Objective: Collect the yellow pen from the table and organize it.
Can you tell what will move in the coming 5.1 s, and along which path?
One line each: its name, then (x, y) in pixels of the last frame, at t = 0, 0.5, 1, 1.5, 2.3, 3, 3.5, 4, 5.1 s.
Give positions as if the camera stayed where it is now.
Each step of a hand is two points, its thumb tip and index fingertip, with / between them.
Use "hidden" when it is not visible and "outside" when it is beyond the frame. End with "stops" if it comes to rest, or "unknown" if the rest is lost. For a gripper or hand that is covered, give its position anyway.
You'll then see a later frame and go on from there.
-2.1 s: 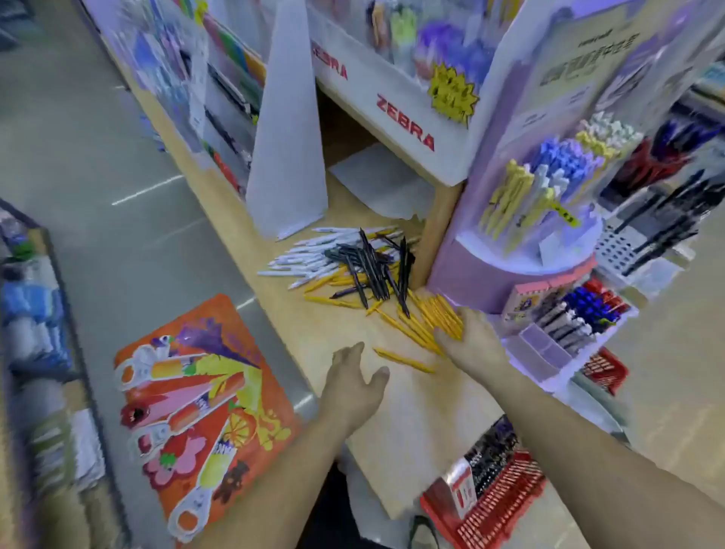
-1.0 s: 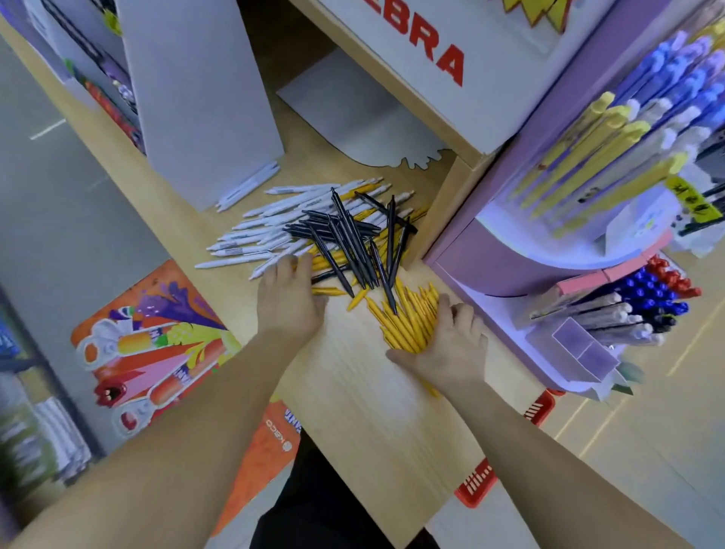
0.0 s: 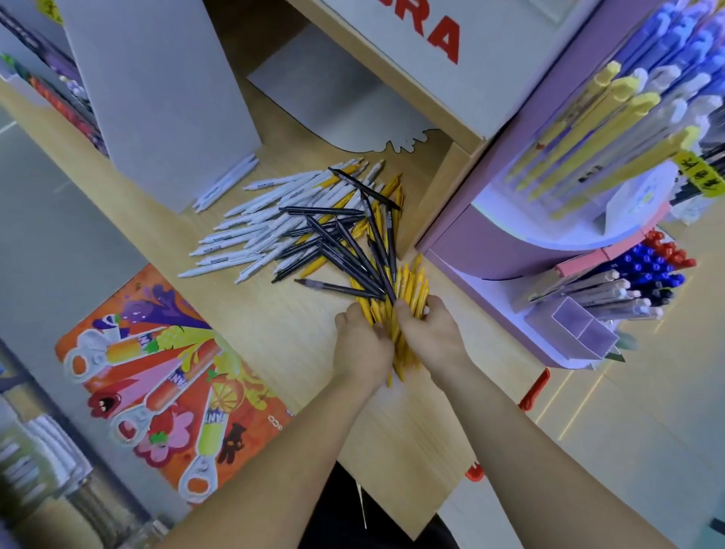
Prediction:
bunch of yellow pens: (399, 308) (408, 313) (399, 313) (400, 322) (397, 308) (423, 348) (425, 358) (428, 343) (363, 275)
bunch of black pens: (353, 251) (351, 249) (347, 255) (354, 256) (353, 254) (325, 260) stops
left hand: (375, 325)/(369, 316) (393, 317)/(393, 317) (313, 302)/(316, 288) (375, 337)/(363, 323) (388, 305)/(383, 318) (428, 316)/(429, 325) (458, 358)/(447, 356) (467, 362)/(463, 351) (394, 273)/(390, 280)
right hand: (399, 298)/(408, 307) (387, 298)/(403, 304) (375, 320)/(415, 298) (386, 331)/(413, 317) (399, 298)/(388, 307) (428, 331)/(416, 319) (437, 324)/(423, 345) (454, 309)/(429, 309) (399, 377)/(397, 376)

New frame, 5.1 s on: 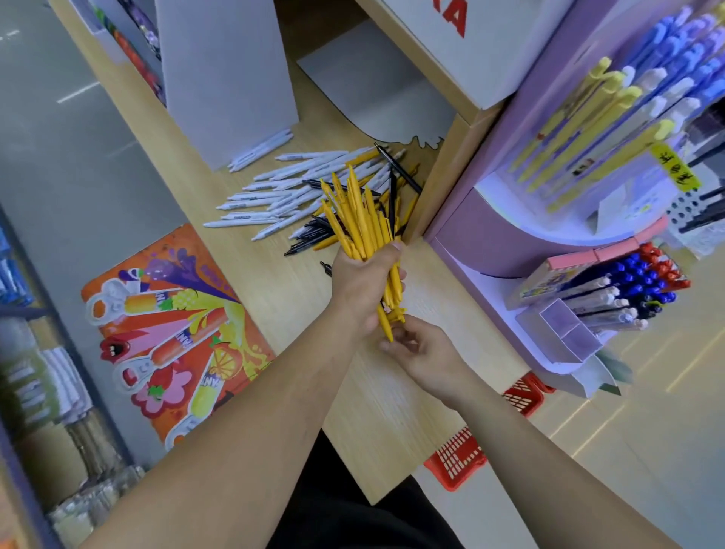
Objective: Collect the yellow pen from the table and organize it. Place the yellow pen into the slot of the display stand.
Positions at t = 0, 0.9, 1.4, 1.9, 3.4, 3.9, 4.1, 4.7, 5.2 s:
bunch of yellow pens: (367, 243) (387, 281) (369, 285) (210, 275) outside outside outside outside outside
left hand: (396, 246)/(392, 254) (408, 304)/(396, 287) (378, 314)/(362, 295) (233, 309)/(226, 299) outside outside outside outside outside
right hand: (384, 344)/(383, 341) (393, 286)/(380, 283) (356, 281)/(350, 278) (203, 261)/(220, 258) outside outside outside outside outside

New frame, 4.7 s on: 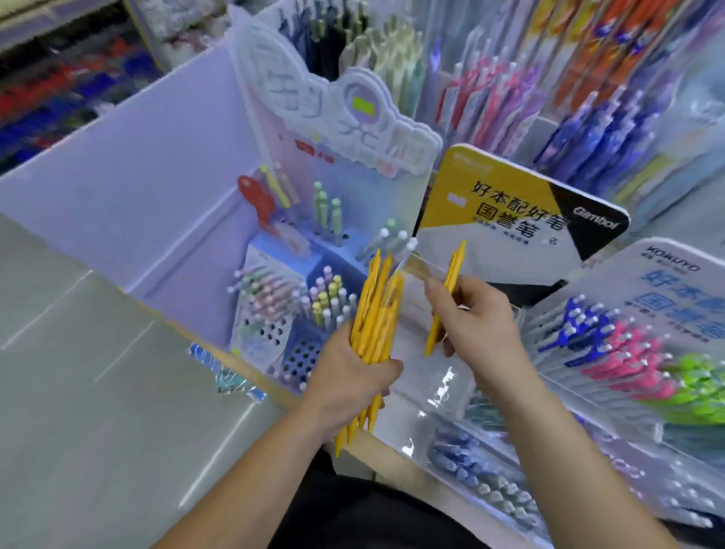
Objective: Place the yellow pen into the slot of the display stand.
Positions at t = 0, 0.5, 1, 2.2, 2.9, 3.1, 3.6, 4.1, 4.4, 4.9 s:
bunch of yellow pens: (372, 340) (365, 287) (364, 286) (364, 293) (382, 317) (381, 318) (361, 312) (360, 298) (359, 292) (367, 299)
yellow pen: (446, 297) (458, 269) (447, 241) (416, 247) stops
yellow pen: hidden hidden hidden hidden hidden hidden (466, 246) (431, 249) (432, 254) (426, 254)
left hand: (401, 360)/(386, 339) (390, 306)/(380, 299) (390, 297)/(381, 287) (385, 311)/(374, 295) (398, 351)/(395, 327) (397, 351)/(399, 324) (375, 335)/(365, 319) (376, 319)/(364, 305) (381, 313)/(370, 299) (395, 312)/(383, 301)
right hand: (431, 278)/(442, 310) (441, 261)/(444, 249) (441, 234)/(434, 246) (423, 218)/(420, 227) (439, 224)/(407, 259) (421, 261)/(406, 267) (537, 191)/(509, 205) (465, 221)/(456, 214) (455, 231)/(443, 228) (439, 230)/(432, 234)

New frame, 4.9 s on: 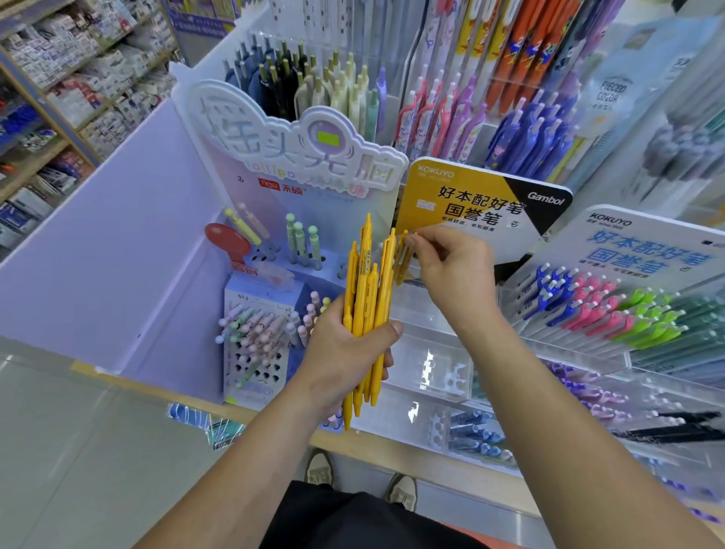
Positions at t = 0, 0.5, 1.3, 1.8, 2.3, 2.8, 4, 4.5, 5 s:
bunch of yellow pens: (367, 315) (377, 316) (364, 301) (373, 300) (374, 299) (385, 304) (380, 312) (377, 309) (389, 309)
yellow pen: hidden hidden hidden hidden hidden hidden (461, 249) (440, 264) (437, 261)
left hand: (397, 320)/(383, 313) (410, 328)/(390, 314) (400, 305)/(378, 298) (408, 299)/(388, 292) (408, 297)/(391, 288) (424, 308)/(405, 291) (404, 309)/(396, 305) (401, 308)/(393, 303) (418, 312)/(413, 313)
right hand: (416, 236)/(408, 240) (414, 244)/(411, 256) (447, 236)/(442, 228) (433, 253)/(425, 245) (429, 246)/(420, 237) (426, 268)/(422, 268) (475, 230)/(460, 221) (453, 248)/(439, 238) (456, 254)/(449, 254)

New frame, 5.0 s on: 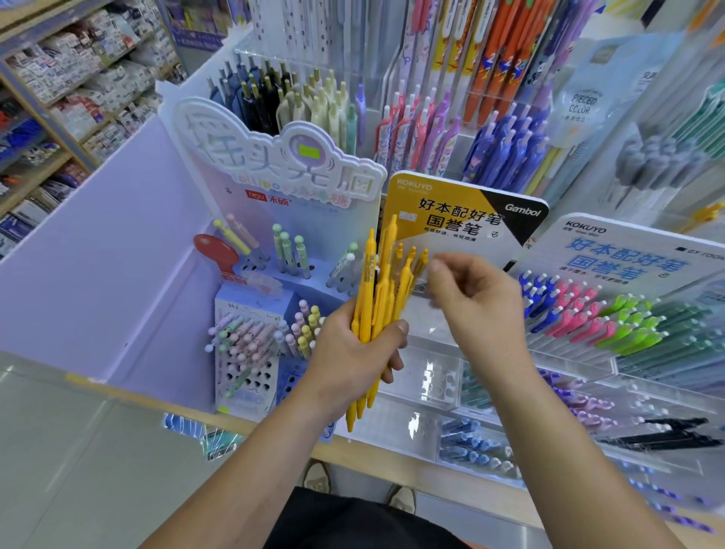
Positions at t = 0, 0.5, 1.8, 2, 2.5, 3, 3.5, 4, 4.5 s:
bunch of yellow pens: (373, 317) (372, 312) (376, 318) (378, 320) (381, 323) (398, 320) (401, 317) (387, 306) (388, 309)
yellow pen: hidden (464, 265) (440, 259) (441, 256) (427, 271) (420, 270) stops
yellow pen: hidden hidden hidden hidden hidden hidden (433, 305) (463, 261) (449, 270)
black pen: hidden hidden hidden hidden hidden hidden (421, 275) (413, 277) (405, 280)
left hand: (401, 319)/(396, 320) (397, 314)/(393, 313) (402, 320)/(397, 317) (405, 322)/(400, 317) (408, 325)/(404, 321) (428, 321)/(427, 317) (431, 320)/(433, 309) (416, 310)/(411, 312) (418, 311)/(414, 316)
right hand: (437, 262)/(431, 262) (479, 232)/(477, 241) (439, 239)/(446, 239) (441, 239)/(448, 239) (421, 261)/(427, 259) (425, 295)/(415, 304) (439, 291)/(431, 292) (477, 240)/(472, 233) (459, 256)/(457, 247)

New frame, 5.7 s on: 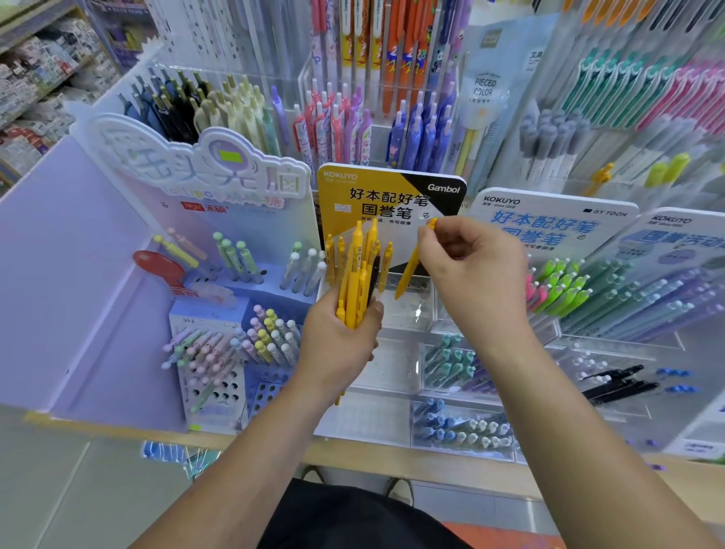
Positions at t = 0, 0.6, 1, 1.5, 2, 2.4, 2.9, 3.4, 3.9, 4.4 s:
bunch of yellow pens: (355, 297) (336, 306) (341, 308) (353, 307) (377, 318) (367, 322) (301, 337) (275, 345) (260, 369) (258, 372)
yellow pen: (413, 260) (409, 256) (398, 267) stops
black pen: (374, 277) (355, 281) (363, 282) (381, 279) (418, 285) (402, 304) (365, 313) (326, 351) (339, 334) (346, 324)
left hand: (376, 299)/(373, 305) (363, 300)/(360, 305) (371, 303)/(369, 302) (384, 303)/(384, 298) (410, 323)/(407, 322) (398, 325)/(399, 323) (331, 328)/(337, 338) (305, 334)/(314, 344) (284, 359)/(290, 377) (284, 364)/(288, 380)
right hand: (426, 230)/(421, 246) (423, 237)/(417, 246) (399, 250)/(398, 253) (404, 263)/(395, 270) (411, 262)/(404, 263) (397, 285)/(400, 313) (367, 291)/(363, 295) (336, 342)/(335, 339) (338, 338)/(336, 331) (345, 329)/(343, 319)

